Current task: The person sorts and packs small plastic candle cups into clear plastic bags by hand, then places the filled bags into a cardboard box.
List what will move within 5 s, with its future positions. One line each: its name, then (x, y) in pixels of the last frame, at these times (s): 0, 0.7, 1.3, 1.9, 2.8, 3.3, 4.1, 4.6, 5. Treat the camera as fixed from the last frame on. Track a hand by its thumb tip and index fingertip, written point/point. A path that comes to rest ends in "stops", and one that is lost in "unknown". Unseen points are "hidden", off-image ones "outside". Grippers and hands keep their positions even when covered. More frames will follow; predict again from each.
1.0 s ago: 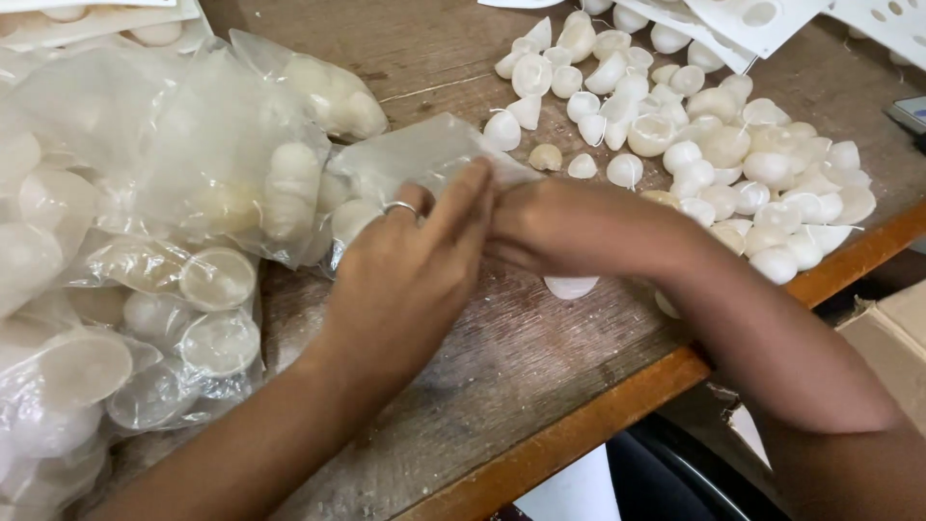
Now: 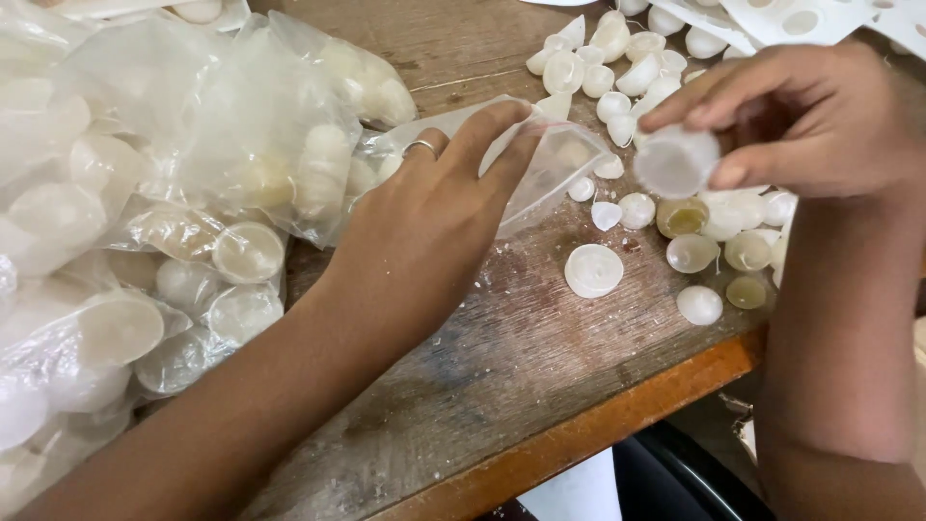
clear plastic zip bag: (535, 166) (536, 134) (546, 153) (533, 149) (563, 161) (528, 176) (562, 185) (559, 185) (530, 176)
translucent white candle cup: (676, 161) (536, 134) hidden hidden hidden hidden hidden hidden hidden
small white candle cup: hidden hidden hidden hidden (604, 73) (547, 170) hidden hidden hidden
white candle cup with wick: hidden hidden hidden hidden hidden hidden hidden (595, 75) (582, 129)
left hand: (448, 200)/(521, 130) (438, 155)/(526, 73) (461, 173)/(534, 92) (446, 155)/(523, 67) (459, 178)/(537, 92) (464, 172)/(529, 92) (462, 192)/(547, 114) (467, 189)/(539, 109) (442, 156)/(519, 84)
right hand: (725, 173)/(698, 130) (648, 63)/(641, 46) (601, 76)/(615, 24) (586, 128)/(575, 91) (602, 89)/(590, 49) (571, 202)/(539, 147) (582, 84)/(567, 35) (594, 90)/(592, 57) (610, 131)/(577, 91)

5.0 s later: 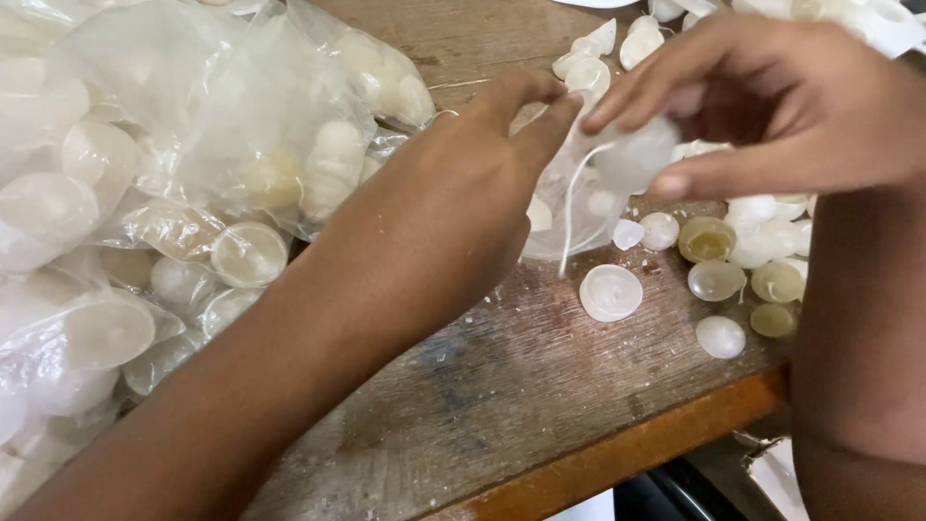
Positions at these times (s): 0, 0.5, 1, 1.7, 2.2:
clear plastic zip bag: (574, 200) (562, 166) (548, 188) (532, 170) (516, 196)
left hand: (482, 173)/(570, 103) (476, 100)/(484, 115) (519, 126)/(508, 91) (520, 117)/(499, 49) (505, 146)/(497, 100)
right hand: (666, 158)/(631, 113) (679, 148)/(704, 96) (654, 143)/(639, 81) (634, 114)/(629, 70) (609, 156)/(612, 112)

